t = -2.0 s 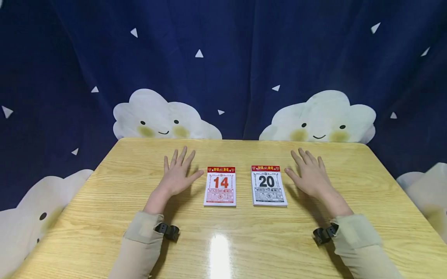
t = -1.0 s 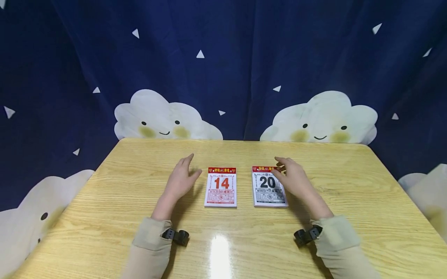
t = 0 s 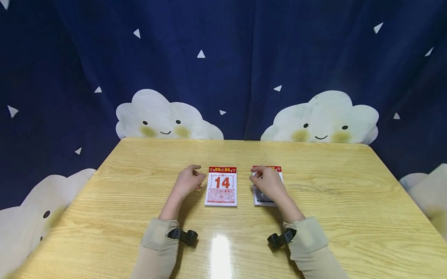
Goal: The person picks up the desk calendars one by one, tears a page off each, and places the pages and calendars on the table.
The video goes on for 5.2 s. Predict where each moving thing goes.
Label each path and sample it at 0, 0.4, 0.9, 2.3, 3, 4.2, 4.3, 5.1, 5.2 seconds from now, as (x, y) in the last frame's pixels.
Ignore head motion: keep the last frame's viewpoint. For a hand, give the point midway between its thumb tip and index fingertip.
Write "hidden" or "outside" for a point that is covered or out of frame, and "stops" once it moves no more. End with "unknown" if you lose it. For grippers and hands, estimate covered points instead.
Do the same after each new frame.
tear-off calendar with red header: (221, 186) (221, 186) (221, 186) (225, 177) (231, 172) (239, 162) stops
calendar page with red 14: (221, 188) (221, 188) (221, 189) (225, 180) (231, 175) (239, 166) stops
left hand: (205, 171) (209, 178) (212, 183) (213, 176) (218, 171) (224, 162) stops
right hand: (252, 175) (245, 180) (241, 190) (241, 175) (247, 171) (257, 163) (257, 162) (236, 183) (235, 182)

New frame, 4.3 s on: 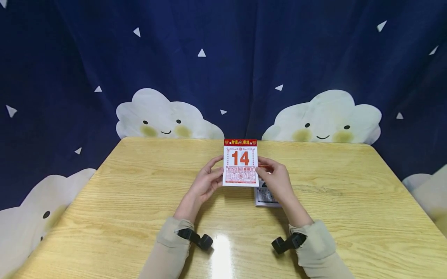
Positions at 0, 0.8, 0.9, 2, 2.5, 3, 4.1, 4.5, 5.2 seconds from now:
tear-off calendar with red header: (240, 163) (239, 161) (239, 161) (239, 163) (238, 164) (237, 163) (234, 161) (231, 160) (228, 159)
calendar page with red 14: (240, 166) (239, 164) (239, 164) (240, 159) (246, 160) (250, 158) (255, 152) (259, 148) (264, 145)
left hand: (225, 162) (224, 162) (224, 162) (224, 162) (224, 162) (224, 162) (221, 161) (217, 161) (215, 160)
right hand: (258, 163) (237, 183) (236, 183) (246, 172) (258, 161) (264, 157) (272, 153) (276, 152) (280, 152)

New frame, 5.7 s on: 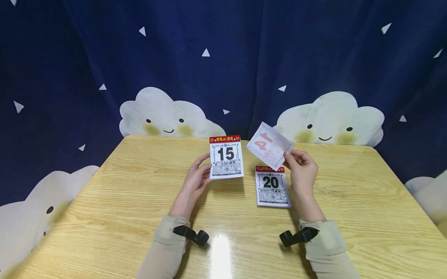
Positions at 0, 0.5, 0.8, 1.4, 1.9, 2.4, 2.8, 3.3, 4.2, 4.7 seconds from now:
tear-off calendar with red header: (226, 157) (219, 160) (216, 161) (212, 164) (210, 167) (207, 169) stops
calendar page with red 14: (270, 146) (262, 150) (256, 153) (240, 162) (238, 174) stops
left hand: (213, 159) (206, 161) (203, 162) (199, 164) (199, 165) (196, 167) (195, 168) (195, 171) (201, 170) (212, 171)
right hand: (287, 152) (279, 154) (272, 154) (250, 163) (237, 181) (235, 189) (235, 188) (236, 186) (246, 179) (258, 177)

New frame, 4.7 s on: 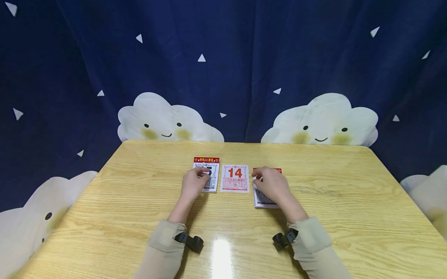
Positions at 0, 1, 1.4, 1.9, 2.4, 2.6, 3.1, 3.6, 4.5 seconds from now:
tear-off calendar with red header: (270, 188) (270, 188) (270, 188) (270, 188) (269, 188) (270, 186) (269, 178) (263, 175) (255, 167)
calendar page with black 20: (267, 196) (267, 196) (267, 196) (270, 191) (269, 190) (270, 189) (268, 180) (262, 177) (254, 169)
left hand: (210, 174) (245, 183) (253, 186) (256, 189) (256, 191) (256, 191) (256, 181) (251, 175) (241, 166)
right hand: (255, 179) (277, 177) (286, 178) (285, 186) (286, 186) (286, 184) (284, 174) (279, 170) (273, 162)

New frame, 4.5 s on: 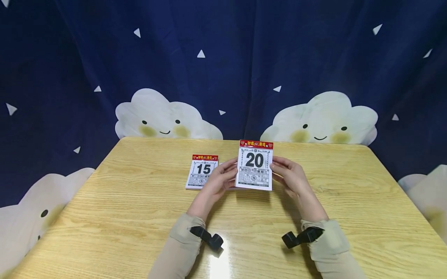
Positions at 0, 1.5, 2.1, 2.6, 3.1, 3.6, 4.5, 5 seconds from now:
calendar page with black 20: (254, 168) (246, 166) (247, 166) (247, 165) (246, 164) (253, 158) (259, 154) (263, 152)
right hand: (272, 161) (248, 186) (247, 183) (249, 182) (252, 177) (267, 156) (278, 150) (281, 150)

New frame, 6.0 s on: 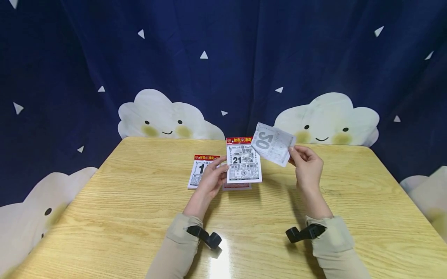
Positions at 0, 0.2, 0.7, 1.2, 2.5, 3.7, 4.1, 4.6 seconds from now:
tear-off calendar with red header: (244, 160) (244, 161) (242, 160) (242, 161) (250, 169) (256, 176) (261, 178) (263, 178)
calendar page with black 20: (273, 144) (274, 144) (279, 142) (288, 145) (292, 155) (288, 173) (297, 179) (300, 180)
left hand: (231, 161) (231, 162) (228, 162) (228, 162) (238, 168) (247, 172) (249, 177) (252, 181)
right hand: (292, 147) (293, 147) (298, 147) (307, 148) (310, 155) (300, 176) (301, 187) (300, 192)

